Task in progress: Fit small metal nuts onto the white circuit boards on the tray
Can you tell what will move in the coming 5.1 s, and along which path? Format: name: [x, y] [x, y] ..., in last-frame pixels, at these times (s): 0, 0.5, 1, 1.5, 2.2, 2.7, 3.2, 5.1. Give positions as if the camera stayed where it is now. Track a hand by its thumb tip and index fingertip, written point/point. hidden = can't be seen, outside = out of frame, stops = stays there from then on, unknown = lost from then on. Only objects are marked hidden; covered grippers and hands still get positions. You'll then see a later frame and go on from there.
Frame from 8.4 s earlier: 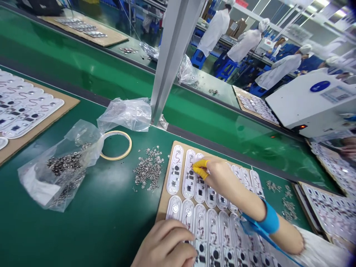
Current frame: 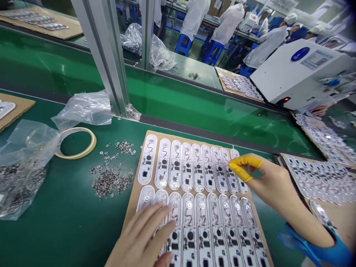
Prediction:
handful of small metal nuts: [196, 192] [170, 227] [163, 224] [162, 226] hidden hidden hidden hidden
left hand: [169, 251]/[175, 226] outside/[147, 265] outside/[142, 266] outside/[140, 265] outside/[140, 263] outside/[141, 265] [101, 245]/[118, 231] outside
right hand: [233, 165]/[233, 167] [153, 219]/[152, 226] [149, 214]/[147, 221] [151, 214]/[147, 223] [135, 202]/[133, 204] [122, 160]/[127, 163] [124, 217]/[121, 217] outside

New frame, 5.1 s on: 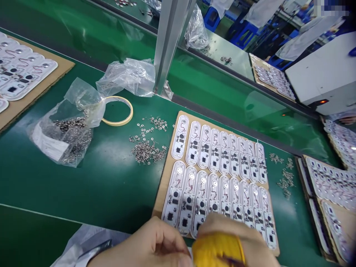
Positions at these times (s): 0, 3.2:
left hand: [193, 264]/[191, 266] outside/[205, 241]
right hand: [200, 231]/[196, 231] [226, 214]/[220, 210]

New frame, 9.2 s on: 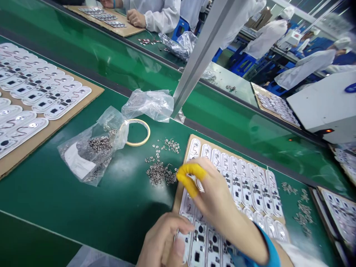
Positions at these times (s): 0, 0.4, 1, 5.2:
small metal nut: [177, 176] [205, 201] [256, 247] hidden

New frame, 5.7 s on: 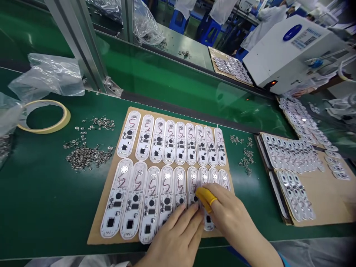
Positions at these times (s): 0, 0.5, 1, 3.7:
right hand: [210, 197]/[201, 201] [209, 196]/[199, 192] [208, 195]/[198, 192] [31, 142]/[25, 148]

